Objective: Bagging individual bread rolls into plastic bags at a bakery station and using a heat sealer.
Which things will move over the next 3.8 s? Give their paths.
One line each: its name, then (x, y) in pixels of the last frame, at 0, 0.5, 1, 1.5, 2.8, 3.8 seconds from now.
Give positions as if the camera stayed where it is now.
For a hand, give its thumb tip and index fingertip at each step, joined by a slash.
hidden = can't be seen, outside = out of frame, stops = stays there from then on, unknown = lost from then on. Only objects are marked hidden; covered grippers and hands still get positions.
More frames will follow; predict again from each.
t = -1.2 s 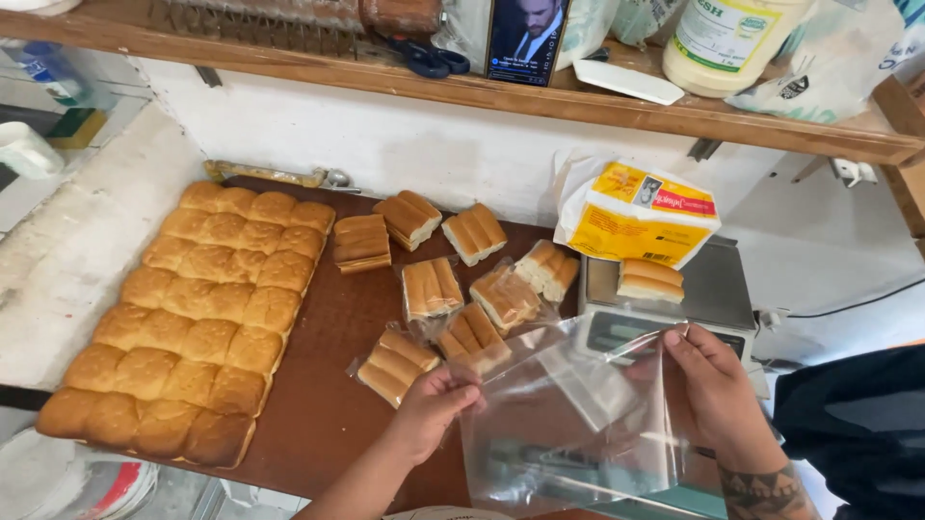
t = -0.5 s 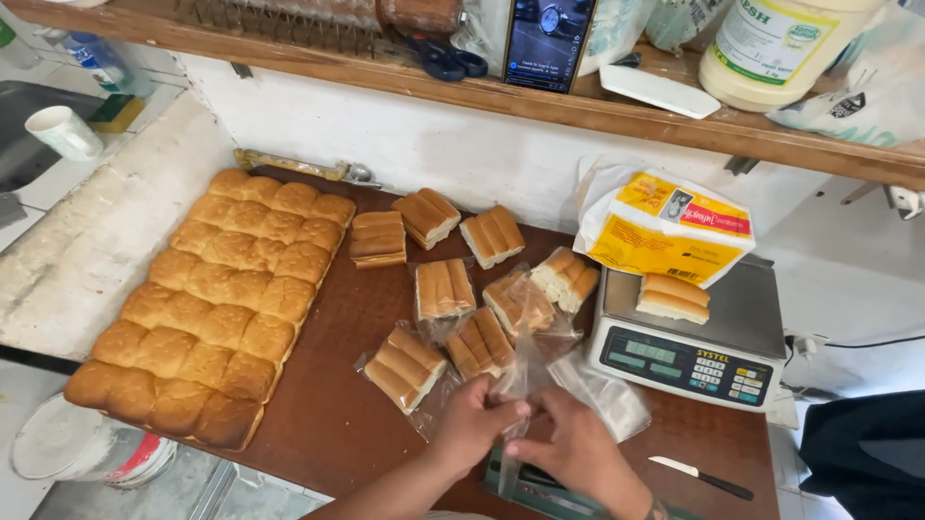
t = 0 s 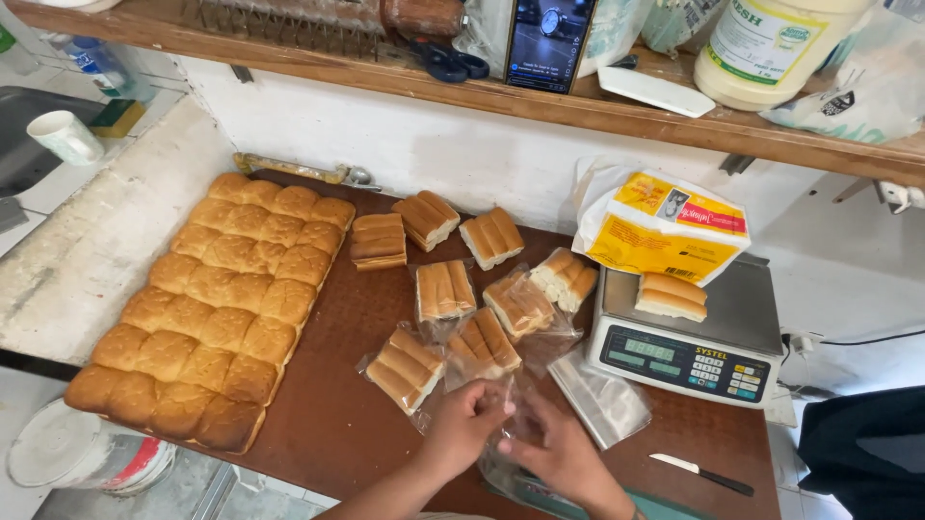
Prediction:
clear plastic bag: (506, 426) (499, 430) (482, 389) (480, 356) (452, 395) (346, 417)
left hand: (512, 407)/(510, 404) (476, 406)/(473, 406) (505, 415)/(513, 396) (514, 410)/(525, 387) (401, 471)/(413, 412) (313, 371)/(318, 376)
right hand: (505, 440)/(508, 401) (532, 417)/(532, 392) (512, 431)/(513, 423) (525, 362)/(499, 368) (452, 329)/(434, 306) (313, 443)/(314, 450)

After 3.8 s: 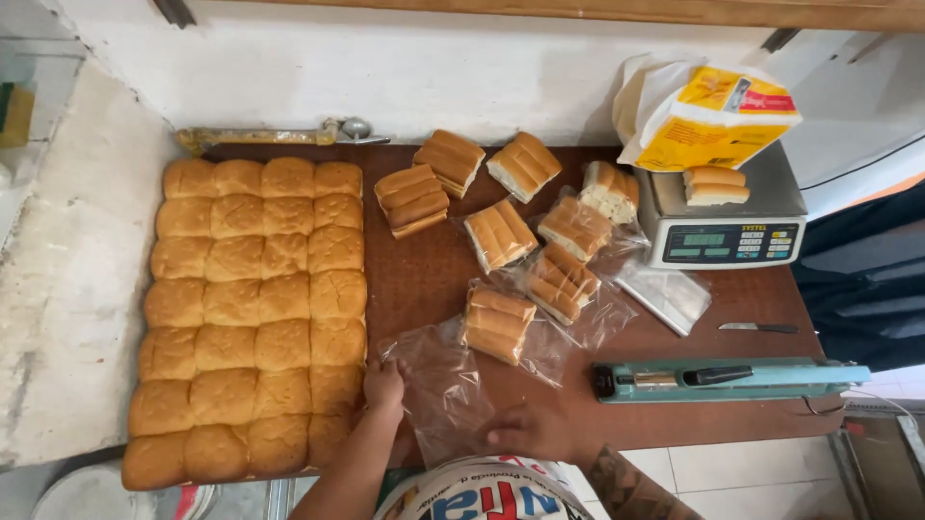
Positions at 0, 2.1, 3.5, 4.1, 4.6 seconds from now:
block of three-ridged bread rolls: (523, 166) (539, 159) outside outside outside
left hand: (389, 359)/(395, 362) (390, 495)/(352, 482) outside/(521, 475) outside/(522, 494) (438, 438)/(436, 433)
right hand: (489, 433)/(482, 437) (555, 162)/(550, 159) outside/(533, 465) outside/(557, 497) (528, 518)/(504, 513)

